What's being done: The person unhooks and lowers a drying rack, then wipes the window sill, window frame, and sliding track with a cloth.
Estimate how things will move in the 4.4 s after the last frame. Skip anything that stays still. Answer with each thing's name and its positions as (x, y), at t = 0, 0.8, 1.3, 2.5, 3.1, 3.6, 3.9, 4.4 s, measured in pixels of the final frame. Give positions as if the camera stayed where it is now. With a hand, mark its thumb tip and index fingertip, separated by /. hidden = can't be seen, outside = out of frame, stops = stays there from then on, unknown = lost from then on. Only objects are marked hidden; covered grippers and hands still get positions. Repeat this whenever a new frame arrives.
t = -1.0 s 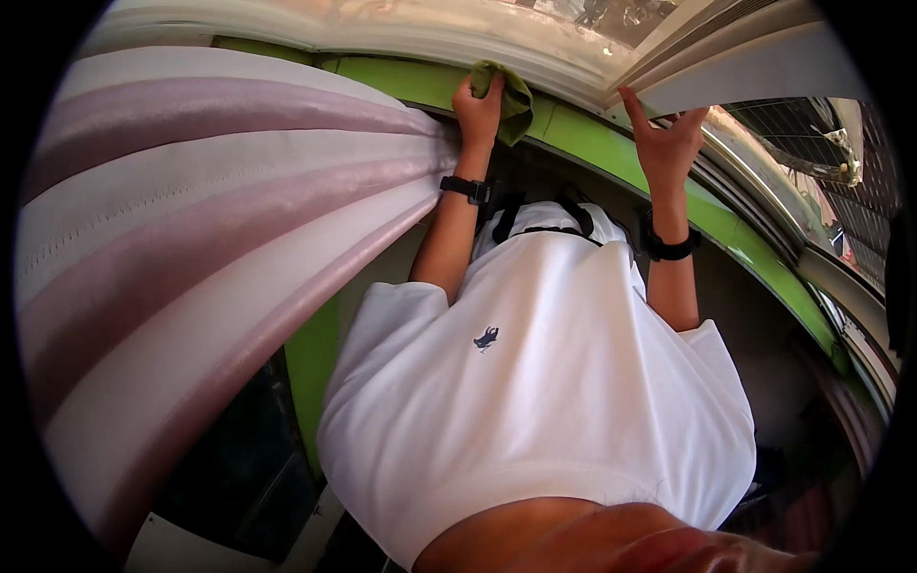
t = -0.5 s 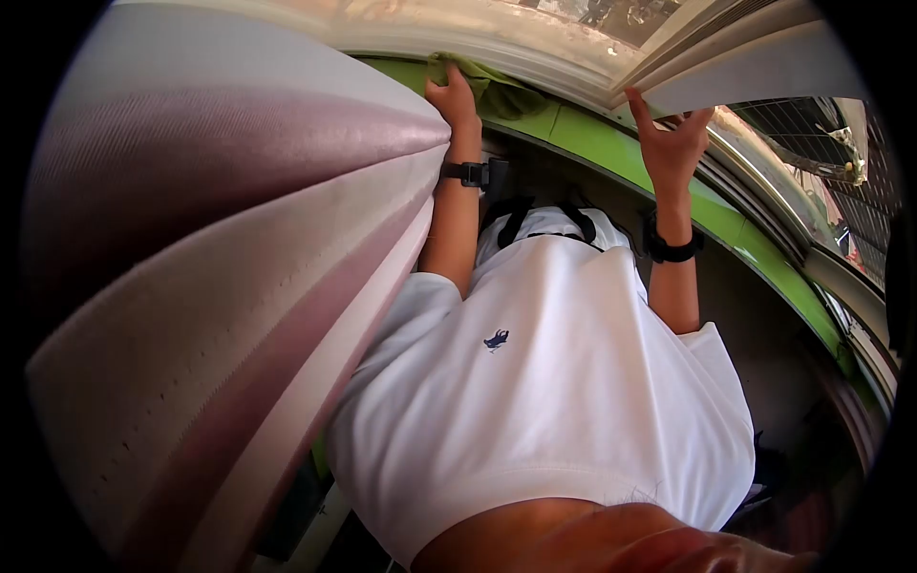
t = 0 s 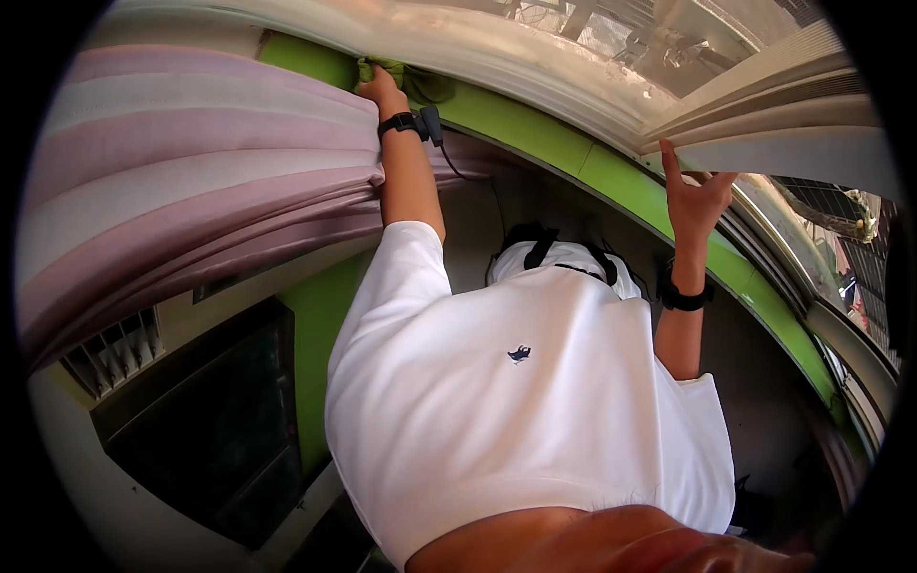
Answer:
green cloth: (405, 80) (392, 77) (463, 93) (631, 178) (642, 198) (661, 212) (635, 192) (741, 286)
sliding window pane with white frame: (630, 64) (596, 29) (607, 43) (723, 220) stops
left hand: (371, 62)/(366, 66) (362, 56)/(357, 60) (438, 69)/(432, 68) (630, 188)/(625, 167) (640, 228)/(645, 203) (639, 223)/(652, 207) (615, 211)/(624, 193) (720, 288)/(734, 284)
right hand: (661, 140)/(723, 136) (666, 143)/(711, 139) (667, 138)/(722, 133) (686, 254)/(689, 254) (724, 267)/(724, 273) (760, 285)/(753, 292) (771, 299)/(763, 305) (773, 302)/(766, 306)

